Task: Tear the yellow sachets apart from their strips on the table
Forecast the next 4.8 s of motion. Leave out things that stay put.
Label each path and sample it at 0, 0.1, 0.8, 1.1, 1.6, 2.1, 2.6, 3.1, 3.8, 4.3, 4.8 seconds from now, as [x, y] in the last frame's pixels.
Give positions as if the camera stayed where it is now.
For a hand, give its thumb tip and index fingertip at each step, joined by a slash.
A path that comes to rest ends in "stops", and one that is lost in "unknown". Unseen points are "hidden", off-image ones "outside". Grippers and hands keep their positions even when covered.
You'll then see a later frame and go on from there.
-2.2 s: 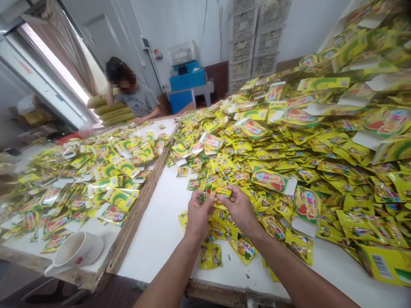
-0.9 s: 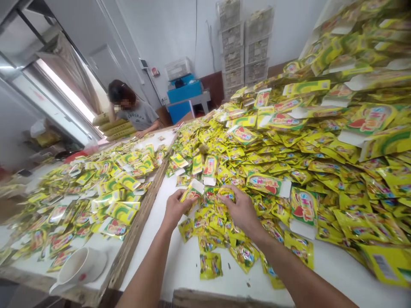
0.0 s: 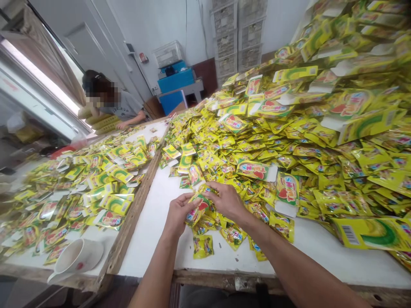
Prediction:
yellow watermelon-print carton: [198, 208] [196, 207] [192, 211] [189, 219] hidden hidden hidden hidden hidden hidden hidden
yellow watermelon-print carton: [195, 175] [195, 175] [195, 175] [195, 175] [195, 175] [181, 208] [162, 203] [160, 204] [157, 201] [161, 209] [172, 215]
green and yellow sachet: hidden hidden hidden hidden hidden [178, 183] [179, 180] [168, 189] hidden hidden hidden
yellow sachet: hidden hidden hidden hidden hidden hidden hidden hidden hidden [171, 187] [182, 195]
left hand: [200, 200]/[198, 195] [196, 199]/[196, 194] [193, 202]/[192, 199] [194, 207]/[194, 205] [127, 177]/[108, 167] [181, 206]/[173, 186] [158, 194]/[159, 198] [159, 197]/[162, 198] [153, 195]/[157, 191] [159, 200]/[163, 193] [172, 208]/[177, 196]
right hand: [205, 191]/[204, 185] [205, 190]/[203, 186] [201, 197]/[202, 190] [195, 214]/[193, 196] [205, 192]/[201, 190] [194, 196]/[197, 206] [187, 185]/[182, 184] [170, 187]/[171, 186] [174, 176]/[172, 178] [167, 185]/[173, 181] [180, 197]/[186, 197]

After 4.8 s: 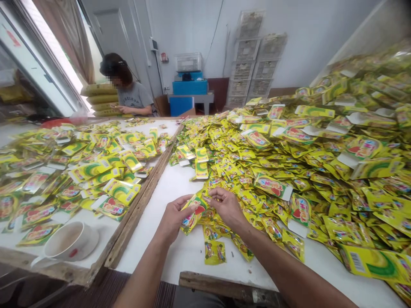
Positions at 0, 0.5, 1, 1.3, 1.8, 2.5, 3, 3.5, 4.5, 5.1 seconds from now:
yellow watermelon-print carton: [193, 214] [215, 220] hidden hidden hidden hidden hidden hidden hidden hidden
yellow watermelon-print carton: [271, 186] [271, 186] [267, 182] [244, 194] [196, 216] [193, 218] [182, 220] [182, 212] [180, 212] [190, 222]
yellow sachet: hidden hidden hidden hidden [218, 212] [206, 204] [189, 202] hidden hidden hidden
green and yellow sachet: hidden hidden hidden hidden hidden hidden hidden hidden [191, 171] [203, 202]
left hand: [197, 206]/[196, 196] [219, 213]/[215, 203] [156, 160]/[132, 149] [204, 198]/[191, 180] [196, 218]/[192, 215] [188, 219]/[189, 214] [184, 211]/[183, 204] [180, 205]/[180, 200] [179, 204]/[179, 200] [193, 212]/[192, 205]
right hand: [205, 197]/[208, 199] [220, 206]/[218, 211] [265, 190]/[269, 174] [246, 202]/[244, 186] [225, 217]/[220, 208] [207, 198]/[205, 199] [187, 202]/[186, 197] [206, 174]/[200, 171] [195, 172]/[193, 172] [206, 202]/[210, 196]

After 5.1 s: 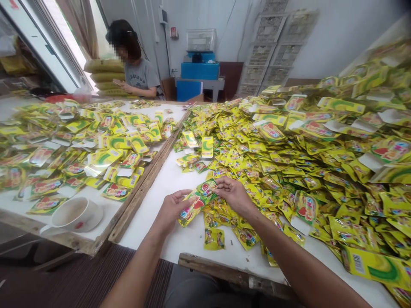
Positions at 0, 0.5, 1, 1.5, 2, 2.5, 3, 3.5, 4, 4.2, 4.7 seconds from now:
yellow watermelon-print carton: [192, 208] [204, 214] [206, 213] [202, 211] hidden hidden hidden hidden hidden hidden hidden
green and yellow sachet: [207, 190] [212, 200] hidden hidden hidden hidden hidden hidden hidden hidden hidden
green and yellow sachet: hidden hidden hidden hidden hidden [203, 163] [227, 191] [228, 187] [223, 187] [229, 192] [237, 192]
left hand: [197, 198]/[195, 191] [209, 205]/[206, 197] [209, 202]/[209, 196] [205, 205]/[203, 198] [183, 161]/[184, 156] [208, 166]/[206, 163] [234, 198]/[229, 188] [235, 190]/[225, 184] [228, 192]/[224, 185] [230, 192]/[230, 190] [208, 166]/[203, 160]
right hand: [210, 190]/[214, 185] [216, 202]/[214, 202] [210, 202]/[212, 202] [207, 203]/[206, 193] [251, 176]/[255, 168] [260, 174]/[255, 173] [235, 188]/[235, 189] [237, 186]/[235, 187] [243, 184]/[241, 183] [235, 189]/[233, 191] [236, 187]/[235, 185]

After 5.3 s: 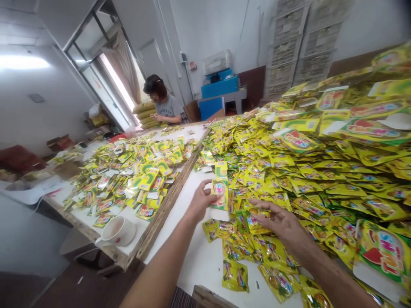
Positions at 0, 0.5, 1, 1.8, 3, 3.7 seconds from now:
yellow watermelon-print carton: [220, 195] [232, 220] [241, 221] [242, 232] [241, 231] [247, 235]
green and yellow sachet: [257, 214] [259, 226] [266, 211] [264, 216] [255, 213] hidden
left hand: [222, 194]/[213, 180] [233, 226]/[229, 201] [239, 216]/[234, 210] [239, 222]/[237, 218] [240, 223]/[238, 217] [247, 224]/[242, 221]
right hand: [253, 216]/[253, 210] [255, 230]/[256, 225] [269, 206]/[268, 203] [263, 212]/[262, 203] [261, 217]/[256, 208] [261, 221]/[251, 203]

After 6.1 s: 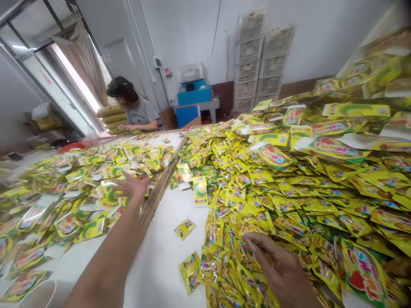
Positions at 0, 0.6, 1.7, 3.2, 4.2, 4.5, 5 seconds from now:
yellow watermelon-print carton: [200, 190] hidden [227, 276] [173, 251] [184, 300] [189, 298] [189, 305]
green and yellow sachet: hidden hidden hidden [202, 176] [208, 264] [213, 269] [211, 274]
left hand: [152, 176]/[125, 171] [204, 201]/[192, 189] [232, 270]/[226, 256] [170, 247]/[171, 230] [188, 286]/[191, 259] [194, 291]/[196, 262] [195, 293]/[196, 263]
right hand: [250, 246]/[243, 242] [253, 237]/[254, 217] [251, 249]/[244, 240] [208, 179]/[204, 179] [217, 263]/[215, 266] [223, 269]/[219, 272] [209, 270]/[212, 269]

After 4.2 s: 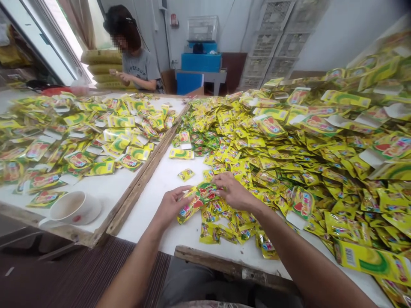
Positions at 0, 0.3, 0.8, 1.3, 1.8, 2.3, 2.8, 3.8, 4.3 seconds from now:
green and yellow sachet: [207, 192] [210, 195] [210, 195] [207, 200] [204, 194] hidden hidden hidden hidden
left hand: [195, 197]/[195, 188] [199, 201]/[198, 191] [199, 201]/[198, 191] [201, 205]/[200, 194] [199, 200]/[197, 192] [200, 199]/[198, 193] unknown
right hand: [214, 191]/[212, 193] [217, 196]/[214, 197] [208, 193]/[210, 193] [207, 199]/[209, 201] [206, 194]/[206, 195] [201, 203]/[201, 198] [240, 177]/[241, 171] [231, 182]/[234, 181] [241, 178]/[245, 183]

